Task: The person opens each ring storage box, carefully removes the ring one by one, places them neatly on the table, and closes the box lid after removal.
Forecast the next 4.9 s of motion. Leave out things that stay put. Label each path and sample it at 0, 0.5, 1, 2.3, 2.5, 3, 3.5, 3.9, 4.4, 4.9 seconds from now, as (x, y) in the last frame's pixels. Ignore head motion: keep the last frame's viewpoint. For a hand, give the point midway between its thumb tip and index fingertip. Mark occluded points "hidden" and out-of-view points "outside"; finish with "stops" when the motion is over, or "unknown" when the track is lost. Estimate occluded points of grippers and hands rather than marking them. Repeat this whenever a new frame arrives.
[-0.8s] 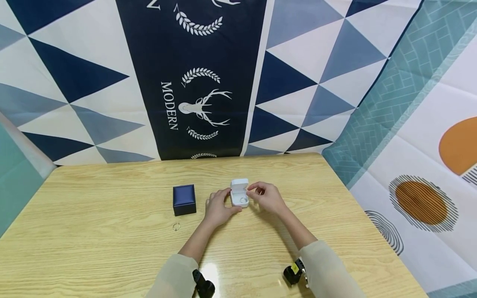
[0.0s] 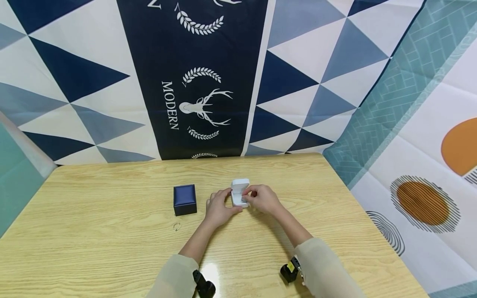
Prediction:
small silver ring: (244, 199) (243, 200) (242, 200) (243, 200) (243, 200) (242, 204) (240, 212) (239, 216) (240, 219) (240, 221)
right hand: (251, 198) (250, 199) (250, 199) (251, 198) (251, 199) (249, 202) (246, 209) (246, 213) (245, 216) (246, 218)

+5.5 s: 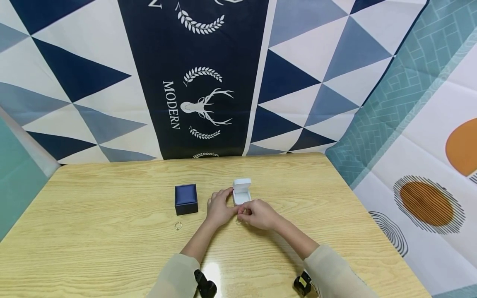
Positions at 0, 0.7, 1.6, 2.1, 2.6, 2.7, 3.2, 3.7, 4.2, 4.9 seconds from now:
right hand: (247, 218) (245, 219) (245, 219) (245, 219) (245, 219) (245, 219) (249, 211) (255, 201) (260, 193) (261, 187)

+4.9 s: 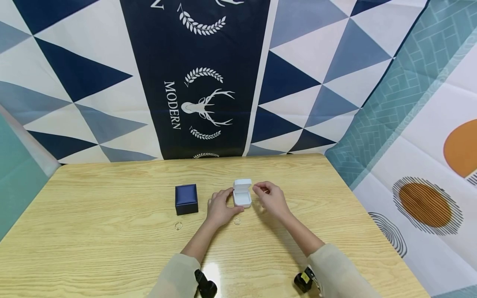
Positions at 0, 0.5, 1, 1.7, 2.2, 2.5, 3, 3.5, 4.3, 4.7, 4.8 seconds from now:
right hand: (261, 187) (261, 182) (259, 180) (256, 179) (253, 179) stops

